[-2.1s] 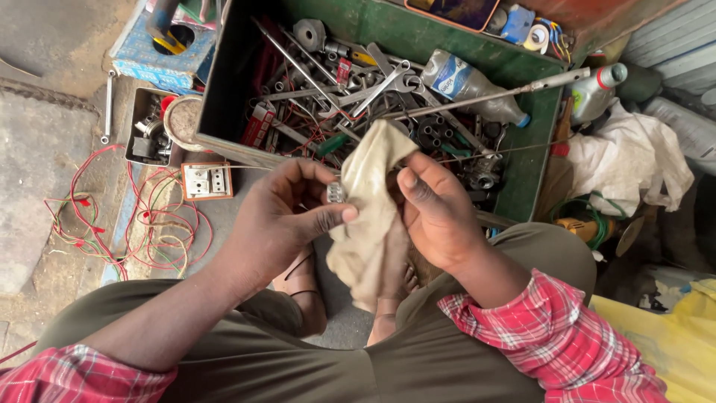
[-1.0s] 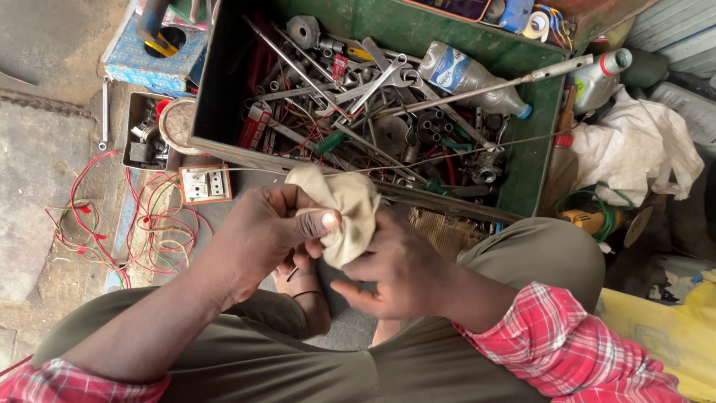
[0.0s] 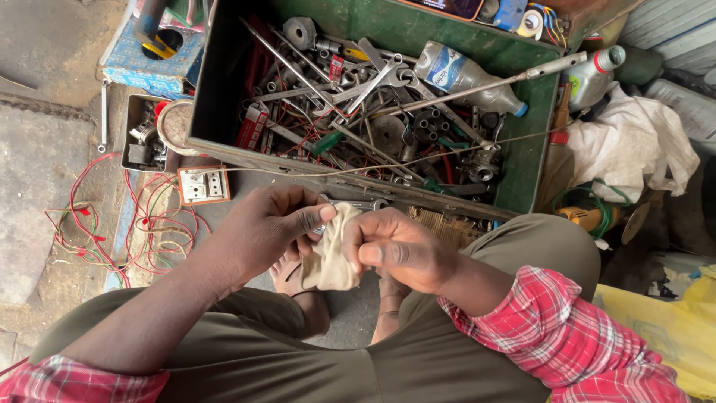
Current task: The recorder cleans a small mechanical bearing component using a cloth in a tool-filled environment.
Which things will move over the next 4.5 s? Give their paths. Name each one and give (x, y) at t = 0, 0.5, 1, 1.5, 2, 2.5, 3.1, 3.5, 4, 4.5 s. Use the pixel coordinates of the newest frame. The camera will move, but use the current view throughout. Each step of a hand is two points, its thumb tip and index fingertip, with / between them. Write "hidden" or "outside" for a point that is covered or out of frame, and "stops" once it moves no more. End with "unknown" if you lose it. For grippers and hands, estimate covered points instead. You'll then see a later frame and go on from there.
small metal needle bearing: (320, 227) (326, 211) (330, 232) (332, 216) (331, 216) (330, 216) (327, 227) (325, 225) (322, 222) (326, 227)
cream cleaning cloth: (333, 251) (339, 241) (339, 257) (347, 216) (338, 276) (335, 236) (328, 250) (325, 251) (339, 211) (332, 258)
left hand: (327, 211)/(328, 222) (325, 210)/(331, 195) (319, 240)/(338, 222) (329, 230)/(335, 217) (316, 251)/(344, 225) (330, 217)/(335, 216) (327, 227)/(337, 213) (319, 232)/(337, 210) (327, 203)/(325, 218) (323, 238)/(334, 216)
right hand: (370, 254)/(358, 268) (385, 223)/(365, 245) (405, 216)/(380, 253) (353, 295)/(359, 284) (376, 224)/(375, 263) (357, 255)/(353, 269) (348, 264)/(337, 270) (349, 265)/(336, 269) (343, 294)/(328, 273) (378, 243)/(349, 258)

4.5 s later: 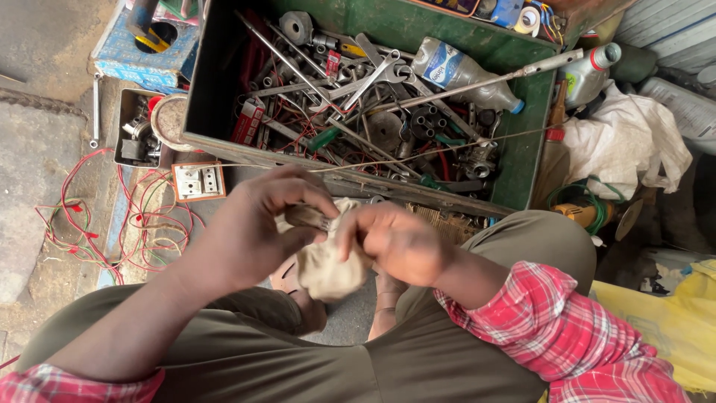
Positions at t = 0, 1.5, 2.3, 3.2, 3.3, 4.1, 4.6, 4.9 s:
small metal needle bearing: (326, 224) (335, 204) (339, 199) (336, 208) (333, 211) (334, 206) (340, 217) (333, 216)
cream cleaning cloth: (331, 255) (342, 228) (347, 220) (344, 224) (344, 225) (350, 214) (350, 280) (369, 195)
left hand: (322, 235)/(333, 214) (327, 211)/(330, 193) (326, 211)/(330, 186) (325, 215)/(338, 192) (326, 209)/(335, 203) (327, 216)/(332, 207) (331, 238)/(345, 206) (329, 218)/(336, 210)
right hand: (378, 241)/(348, 255) (375, 263)/(346, 267) (378, 258)/(346, 256) (379, 270)/(338, 268) (374, 278)/(337, 272) (366, 296)/(332, 276) (396, 260)/(357, 270) (337, 274)/(321, 256)

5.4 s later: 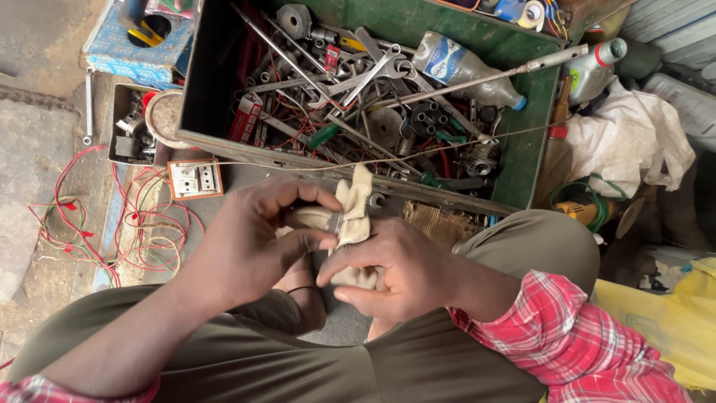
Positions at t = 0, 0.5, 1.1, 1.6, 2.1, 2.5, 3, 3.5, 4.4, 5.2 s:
small metal needle bearing: (336, 223) (340, 207) (338, 217) (333, 215) (329, 209) (322, 211) (312, 213) (313, 204) (306, 194) (307, 195)
cream cleaning cloth: (355, 222) (352, 240) (353, 256) (352, 218) (351, 213) (364, 259) (348, 205) (340, 245) (361, 226) (347, 212)
left hand: (326, 239)/(333, 212) (330, 219)/(338, 195) (330, 235)/(342, 201) (327, 237)/(338, 198) (327, 220)/(335, 203) (322, 230)/(340, 216) (317, 203)/(326, 195) (313, 212)/(320, 194) (316, 217)/(294, 197) (323, 201)/(312, 194)
right hand: (346, 296)/(328, 280) (388, 250)/(351, 260) (404, 221)/(362, 243) (361, 292)/(340, 277) (347, 293)/(333, 274) (408, 208)/(374, 234) (348, 278)/(340, 255) (375, 254)/(353, 258) (401, 193)/(379, 205) (352, 256)/(346, 241)

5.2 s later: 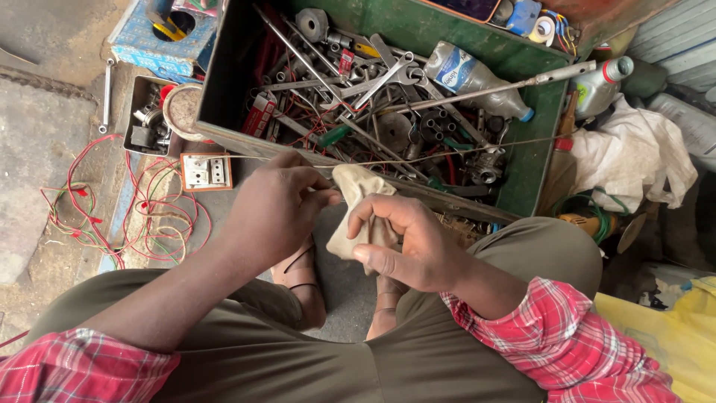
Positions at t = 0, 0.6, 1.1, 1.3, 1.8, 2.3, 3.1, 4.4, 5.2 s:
small metal needle bearing: (317, 193) (327, 185) (328, 186) (328, 187) (328, 188) (347, 190) (330, 190) (341, 199) (339, 204)
cream cleaning cloth: (358, 210) (355, 211) (356, 213) (353, 204) (364, 193) (352, 264) (353, 250) (364, 234) (376, 236)
left hand: (333, 199)/(322, 192) (327, 196)/(326, 188) (331, 206)/(329, 198) (329, 200)/(324, 194) (320, 170)/(335, 191) (324, 203)/(351, 169) (323, 202)/(340, 178) (337, 204)/(344, 199) (334, 223)/(343, 197)
right hand: (361, 253)/(355, 239) (350, 267)/(350, 245) (346, 280)/(348, 251) (337, 285)/(343, 254) (341, 250)/(353, 236) (402, 249)/(387, 259) (376, 241)/(366, 253) (393, 244)/(388, 263) (421, 232)/(399, 236)

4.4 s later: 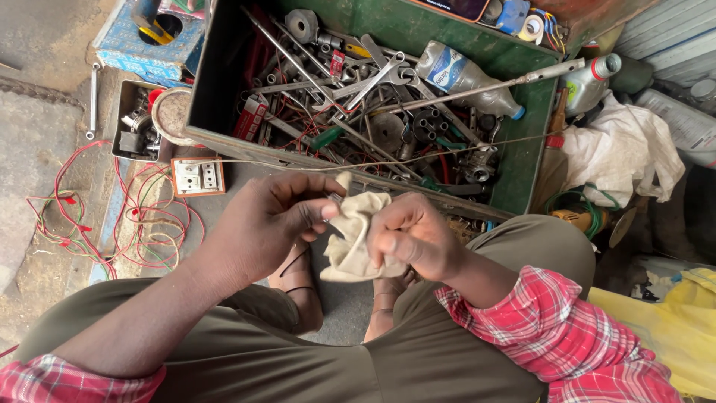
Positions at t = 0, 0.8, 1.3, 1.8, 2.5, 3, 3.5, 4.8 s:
small metal needle bearing: (335, 200) (332, 205) (320, 225) (315, 234) (326, 228) (349, 216) hidden hidden
cream cleaning cloth: (358, 235) (370, 237) (348, 202) (337, 221) (350, 232) (365, 218) (367, 237) (346, 225)
left hand: (331, 206)/(338, 200) (327, 225)/(337, 198) (334, 200)/(318, 226) (335, 202)/(308, 232) (336, 203)/(339, 213) (348, 231)/(355, 207) (347, 233)/(362, 220) (318, 232)/(347, 221)
right hand: (387, 245)/(383, 264) (415, 232)/(393, 237) (349, 255)/(326, 238) (340, 285)/(310, 249) (355, 244)/(340, 216) (355, 241)/(367, 210) (373, 223)/(379, 211) (362, 247)/(355, 207)

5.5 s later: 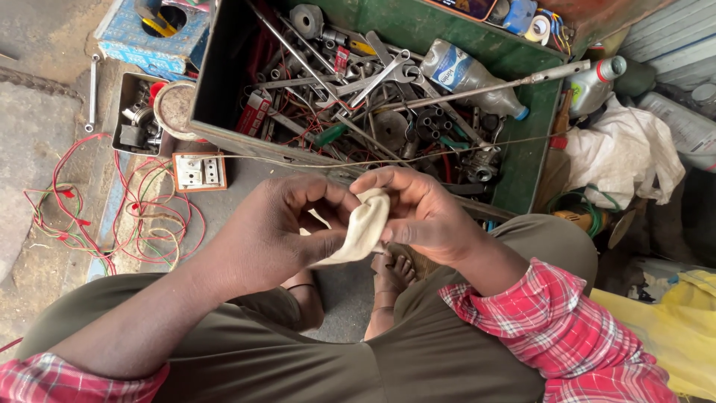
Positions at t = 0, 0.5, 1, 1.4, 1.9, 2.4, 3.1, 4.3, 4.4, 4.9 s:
small metal needle bearing: hidden (336, 204) (320, 178) (330, 187) (345, 200) (348, 200) hidden hidden hidden (346, 192)
cream cleaning cloth: (360, 229) (356, 224) (363, 180) (382, 191) (388, 167) (376, 200) (368, 167) (398, 252) (400, 253) (382, 203)
left hand: (344, 238)/(360, 214) (325, 218)/(339, 194) (324, 202)/(340, 156) (340, 212)/(345, 158) (355, 227)/(343, 186) (351, 225)/(352, 182) (337, 193)/(348, 192) (363, 212)/(379, 192) (362, 208)/(380, 179) (347, 210)/(365, 172)
right hand: (385, 229)/(360, 187) (377, 205)/(373, 187) (401, 192)/(385, 174) (435, 153)/(415, 133) (440, 143)/(384, 134) (373, 209)/(355, 168) (363, 203)/(367, 178) (381, 206)/(366, 204) (384, 209)/(370, 204) (378, 243)/(366, 213)

